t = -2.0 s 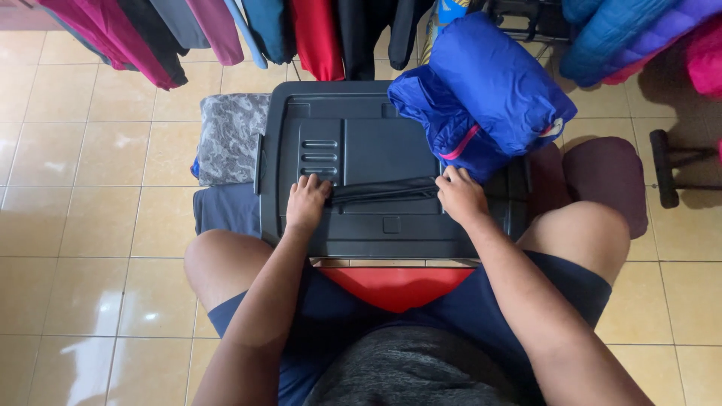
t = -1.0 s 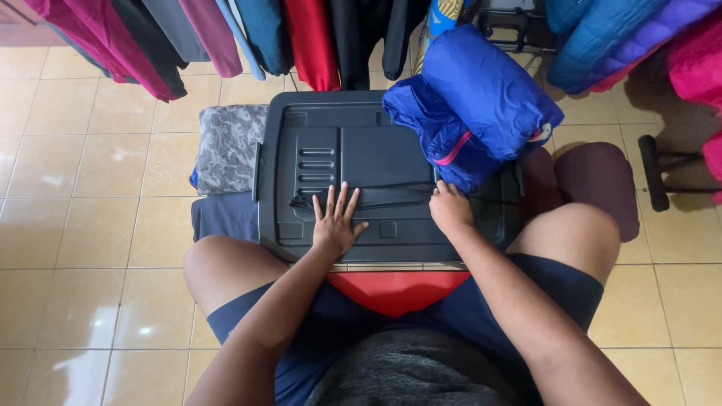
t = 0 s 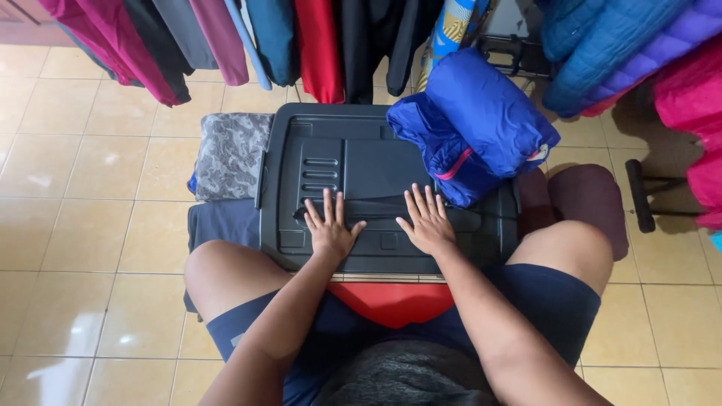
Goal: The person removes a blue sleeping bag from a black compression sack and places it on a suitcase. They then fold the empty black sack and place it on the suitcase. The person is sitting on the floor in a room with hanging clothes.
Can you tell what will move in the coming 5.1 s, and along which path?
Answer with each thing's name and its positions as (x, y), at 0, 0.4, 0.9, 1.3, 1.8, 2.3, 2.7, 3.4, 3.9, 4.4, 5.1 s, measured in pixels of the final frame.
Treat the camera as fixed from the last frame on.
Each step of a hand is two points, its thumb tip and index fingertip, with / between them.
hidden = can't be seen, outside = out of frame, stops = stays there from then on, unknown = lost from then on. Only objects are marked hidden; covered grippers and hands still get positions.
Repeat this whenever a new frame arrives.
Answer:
black compression sack: (377, 209) (370, 211) (385, 210) (380, 216) (392, 211) (385, 216) (372, 202) (390, 207) (378, 196) (358, 176) (360, 169)
left hand: (364, 224)/(339, 195) (329, 213)/(305, 192) (346, 221)/(350, 213) (342, 226)/(339, 208) (348, 231)/(345, 221) (340, 229)/(338, 217) (339, 223)/(339, 208) (382, 237)/(372, 215) (381, 240)/(367, 216) (361, 218)/(344, 198) (357, 222)/(363, 206)
right hand: (397, 220)/(406, 194) (412, 215)/(411, 195) (436, 216)/(440, 197) (431, 208)/(437, 197) (441, 198)/(442, 194) (450, 201)/(449, 199) (444, 198)/(454, 169) (388, 217)/(395, 188) (375, 206)/(374, 171) (380, 247)/(365, 224) (369, 242)/(362, 236)

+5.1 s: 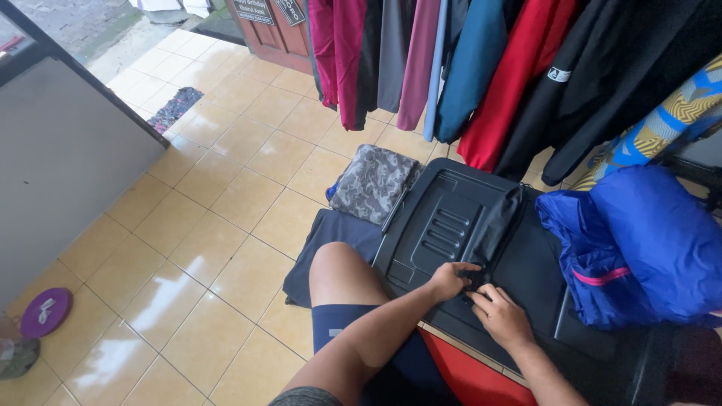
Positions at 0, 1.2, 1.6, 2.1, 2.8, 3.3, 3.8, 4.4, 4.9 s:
black compression sack: (492, 235) (501, 237) (501, 239) (500, 242) (495, 241) (495, 242) (497, 242) (504, 248) (506, 247)
left hand: (469, 281)/(480, 269) (477, 290)/(477, 284) (474, 298)/(475, 291) (476, 300)/(475, 295) (473, 300)/(471, 296) (473, 299)/(474, 295) (475, 303)/(474, 294) (477, 299)/(476, 296) (475, 304)/(476, 294)
right hand: (475, 306)/(470, 297) (483, 303)/(487, 294) (487, 300)/(490, 302) (488, 301)/(488, 305) (485, 304)/(488, 301) (488, 301)/(490, 302) (484, 307)/(488, 308) (487, 303)/(491, 309) (489, 304)/(492, 306)

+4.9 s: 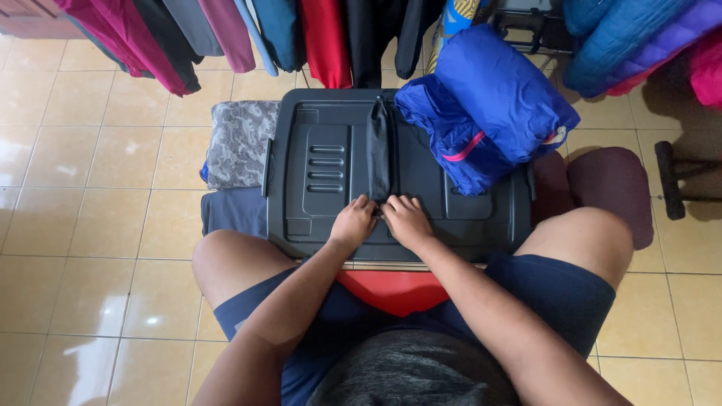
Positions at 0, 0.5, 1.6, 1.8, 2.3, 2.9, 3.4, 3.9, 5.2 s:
left hand: (376, 219)/(374, 210) (374, 212)/(374, 207) (377, 214)/(375, 212) (377, 215)/(374, 211) (380, 220)/(387, 202) (379, 223)/(380, 202) (380, 224)/(382, 200) (378, 217)/(371, 208) (372, 206)/(371, 208)

